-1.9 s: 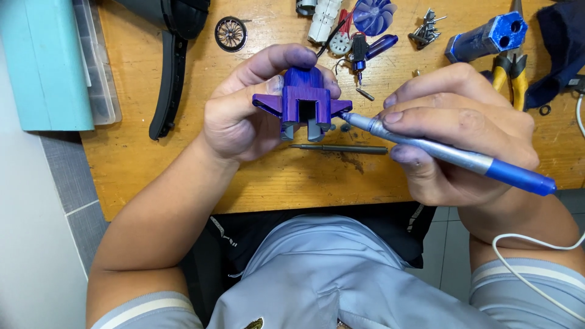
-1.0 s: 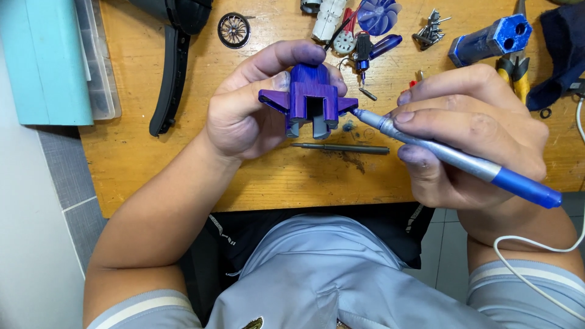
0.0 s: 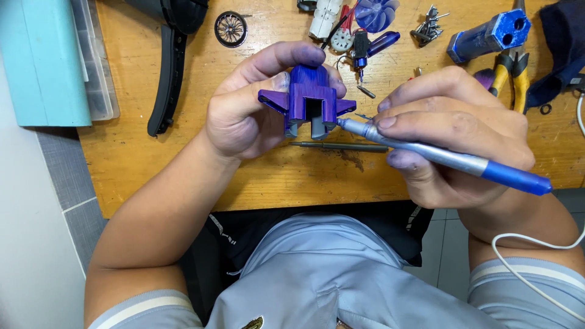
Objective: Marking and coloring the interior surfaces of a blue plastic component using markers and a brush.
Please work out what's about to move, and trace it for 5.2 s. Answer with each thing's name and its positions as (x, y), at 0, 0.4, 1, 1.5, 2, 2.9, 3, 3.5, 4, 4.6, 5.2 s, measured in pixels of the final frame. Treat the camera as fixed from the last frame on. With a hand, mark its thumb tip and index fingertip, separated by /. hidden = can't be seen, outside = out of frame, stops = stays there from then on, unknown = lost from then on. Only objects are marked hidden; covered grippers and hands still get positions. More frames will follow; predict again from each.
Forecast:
left hand: (284, 85)/(319, 57) (284, 86)/(319, 56) (284, 87)/(316, 56) (288, 86)/(320, 56) (287, 85)/(321, 56) (249, 31)/(294, 38) (243, 31)/(294, 32) (247, 35)/(299, 30) (267, 65)/(319, 71) (273, 55)/(316, 53) (264, 50)/(312, 43)
right hand: (392, 149)/(383, 125) (402, 136)/(384, 116) (405, 130)/(392, 112) (402, 135)/(389, 114) (406, 133)/(393, 112) (438, 48)/(434, 27) (413, 56)/(398, 33) (394, 63)/(408, 36) (344, 112)/(357, 77) (436, 82)/(375, 76) (488, 7)/(454, 21)

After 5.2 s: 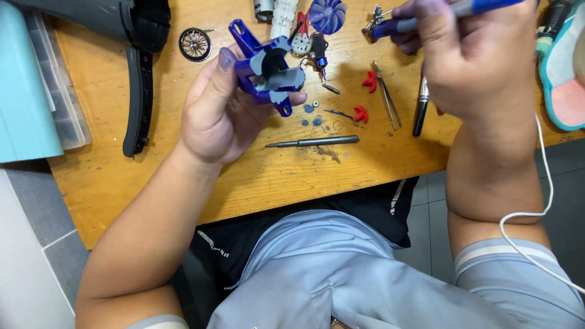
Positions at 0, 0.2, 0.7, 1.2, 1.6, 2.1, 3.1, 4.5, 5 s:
black-handled brush with pink bristles: (422, 99) (425, 94) (432, 81) (439, 67) (366, 84) (346, 102) (330, 85) (334, 78) (335, 75)
left hand: (228, 60)/(272, 49) (224, 58)/(268, 49) (230, 62)/(257, 46) (233, 46)/(265, 41) (246, 53)/(276, 47) (261, 64)/(282, 52) (263, 64)/(280, 49) (266, 65)/(279, 43) (264, 58)/(276, 35)
right hand: (415, 2)/(392, 17) (356, 45)/(353, 58) (417, 94)/(411, 66) (420, 103)/(422, 80) (366, 88)/(368, 66) (355, 107)/(357, 90) (343, 90)/(342, 74) (344, 83)/(342, 69) (350, 73)/(348, 67)

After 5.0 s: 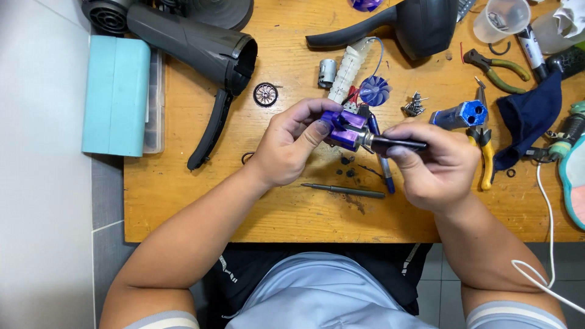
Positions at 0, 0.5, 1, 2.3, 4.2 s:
black-handled brush with pink bristles: (380, 142) (387, 131) (385, 132) (380, 132) outside
left hand: (326, 118)/(338, 103) (322, 118)/(336, 104) (322, 117)/(339, 109) (326, 123)/(334, 111) (287, 99)/(301, 93)
right hand: (392, 143)/(391, 137) (393, 140)/(391, 131) (390, 145)/(387, 137) (385, 135)/(383, 129) outside

